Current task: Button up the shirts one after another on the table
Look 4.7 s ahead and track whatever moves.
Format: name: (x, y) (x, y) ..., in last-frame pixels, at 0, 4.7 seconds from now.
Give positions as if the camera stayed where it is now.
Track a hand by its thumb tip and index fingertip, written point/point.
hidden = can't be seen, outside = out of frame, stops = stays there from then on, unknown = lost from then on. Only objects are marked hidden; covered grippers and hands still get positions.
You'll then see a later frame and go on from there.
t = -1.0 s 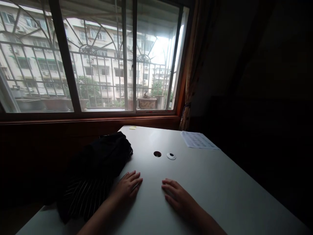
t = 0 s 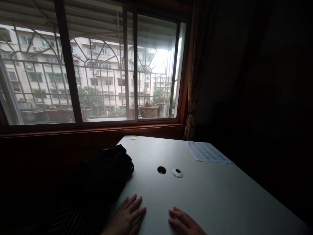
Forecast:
left hand: (136, 221)/(146, 209) outside

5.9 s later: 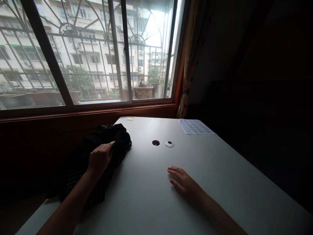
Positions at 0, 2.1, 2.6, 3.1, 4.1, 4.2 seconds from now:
plain black shirt: (105, 142) (194, 172) (195, 173) (194, 173) (196, 173) (198, 172)
black shirt with white stripes: (76, 181) (103, 165) (117, 164) (97, 159) (94, 164) (94, 164)
left hand: (113, 149)/(115, 142) (147, 152)/(148, 147) (120, 119)/(120, 118) (100, 100)/(99, 95) (164, 178)/(165, 170) (174, 185)/(174, 171)
right hand: (172, 181)/(167, 171) (221, 164)/(227, 161) (221, 164)/(224, 161) (220, 164)/(224, 160) (226, 164)/(233, 159) (236, 166)/(244, 157)

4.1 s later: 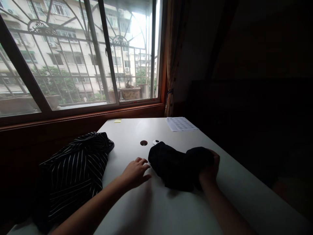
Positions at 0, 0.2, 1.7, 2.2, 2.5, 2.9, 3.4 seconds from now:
plain black shirt: (179, 168) (180, 166) (167, 159) (171, 160) (170, 163) (169, 163) (166, 164)
left hand: (151, 177)/(152, 168) (161, 183)/(160, 169) (145, 157)/(148, 158) (118, 147)/(119, 148) (109, 148)/(109, 146) (115, 144)/(113, 141) (129, 154)/(124, 145)
right hand: (203, 155)/(209, 150) (210, 156)/(216, 148) (179, 160)/(177, 162) unknown

